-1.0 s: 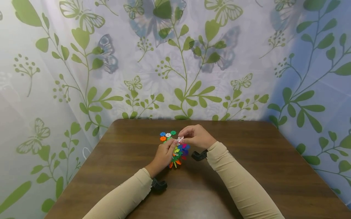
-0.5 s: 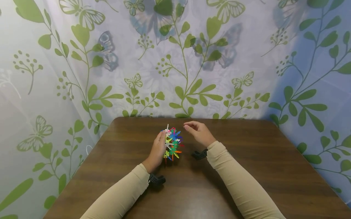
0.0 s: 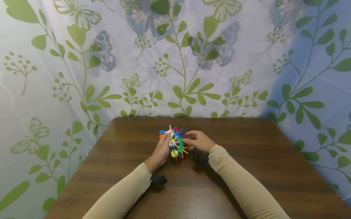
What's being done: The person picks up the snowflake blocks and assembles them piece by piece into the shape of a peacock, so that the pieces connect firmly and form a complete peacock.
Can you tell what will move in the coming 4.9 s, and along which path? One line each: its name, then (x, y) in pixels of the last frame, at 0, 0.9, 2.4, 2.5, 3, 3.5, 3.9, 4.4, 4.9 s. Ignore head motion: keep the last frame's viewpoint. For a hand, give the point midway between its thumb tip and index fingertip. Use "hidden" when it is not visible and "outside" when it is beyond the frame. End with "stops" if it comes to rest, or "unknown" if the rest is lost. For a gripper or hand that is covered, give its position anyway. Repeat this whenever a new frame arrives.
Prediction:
multicolored snowflake block assembly: (177, 144) (210, 143) stops
orange snowflake disc: hidden (172, 151) (176, 155) (179, 153) (178, 146) stops
orange snowflake disc: hidden (174, 146) (174, 146) (174, 146) hidden hidden hidden hidden (182, 151)
left hand: (174, 133) (198, 134) (172, 148) (173, 146) (176, 147) (177, 149) (175, 145) stops
right hand: (187, 138) (220, 139) (178, 156) (179, 155) (181, 145) (180, 147) (182, 140) (180, 152) (185, 150)

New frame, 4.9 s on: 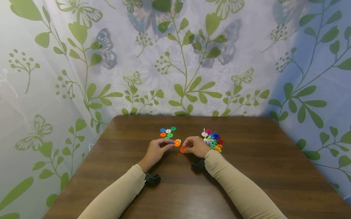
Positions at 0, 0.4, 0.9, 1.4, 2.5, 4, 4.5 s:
orange snowflake disc: (177, 143) (178, 145) (178, 147) (172, 138) (174, 141) stops
orange snowflake disc: (183, 150) (183, 142) (181, 144) (175, 134) (176, 137) stops
left hand: (176, 144) (176, 145) (176, 145) (171, 139) (173, 141) (175, 145) (173, 141)
right hand: (185, 148) (186, 141) (184, 143) (184, 136) (180, 143) stops

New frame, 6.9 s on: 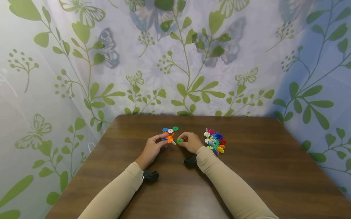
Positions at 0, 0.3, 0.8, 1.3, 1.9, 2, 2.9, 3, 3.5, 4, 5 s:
multicolored snowflake block assembly: (215, 141) (215, 141) (215, 141) (215, 141) (215, 141) (215, 141) (212, 143) (211, 143) (206, 144) (203, 144) (197, 146)
blue snowflake disc: (165, 139) (166, 141) (172, 142) (173, 142) (175, 143) (173, 141) (174, 141) (174, 141) (181, 139) (185, 139) (186, 140)
orange snowflake disc: (170, 139) (172, 141) (175, 146) (175, 147) (176, 148) (176, 147) (175, 147) (175, 147) (180, 146) hidden hidden
white snowflake disc: (174, 143) (175, 144) (175, 150) (176, 150) (177, 151) (176, 151) (174, 151) (174, 151) (180, 149) stops
light green snowflake disc: (179, 141) (182, 140) (179, 140) (178, 141) (180, 142) (179, 141) (179, 141) (179, 141) (186, 141) (190, 141) (191, 141)
left hand: (171, 138) (172, 140) (176, 143) (177, 145) (178, 144) (177, 144) (178, 143) (178, 143) (185, 142) (189, 141) (189, 142)
right hand: (181, 142) (184, 139) (182, 139) (181, 140) (184, 139) (190, 136) (223, 144) (222, 143) (216, 140) (210, 139) (203, 138)

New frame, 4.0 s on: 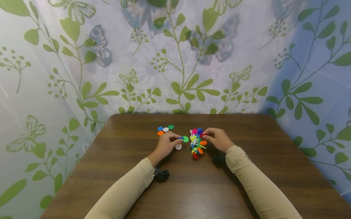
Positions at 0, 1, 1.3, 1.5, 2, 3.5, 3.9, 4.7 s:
multicolored snowflake block assembly: (198, 143) (192, 145) (192, 143) (192, 144) (193, 146) (192, 146) (192, 146) (209, 142)
right hand: (205, 137) (198, 136) (200, 136) (199, 139) (199, 141) (202, 139) (200, 139) (223, 141)

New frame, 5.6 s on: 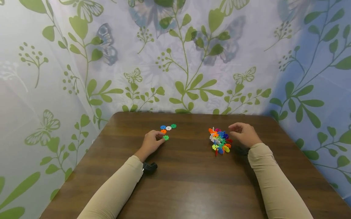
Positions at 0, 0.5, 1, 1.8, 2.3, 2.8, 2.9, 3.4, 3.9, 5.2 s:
light green snowflake disc: (166, 137) (166, 137) (173, 142) (182, 143) stops
orange snowflake disc: (163, 131) (164, 132) (166, 134) (170, 140) (170, 139) (176, 139) (176, 140) (177, 139) (178, 138) (181, 135)
blue snowflake disc: (163, 127) (163, 127) (163, 127) (163, 127) (163, 127) (163, 127) (163, 127) (163, 127) (163, 127) (171, 138)
left hand: (167, 138) (165, 133) (167, 135) (172, 140) (173, 139) (180, 141) (180, 141) (181, 139) (176, 136) (175, 139)
right hand: (232, 131) (177, 137) (174, 144) (183, 142) (186, 137) stops

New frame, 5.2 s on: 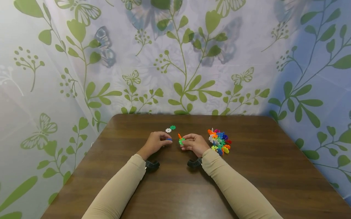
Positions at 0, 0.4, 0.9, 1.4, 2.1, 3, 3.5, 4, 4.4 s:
blue snowflake disc: (169, 140) (177, 140) stops
left hand: (174, 140) (180, 142) (181, 142) (181, 143) (181, 142) (181, 142) (182, 143) (175, 135) (172, 133)

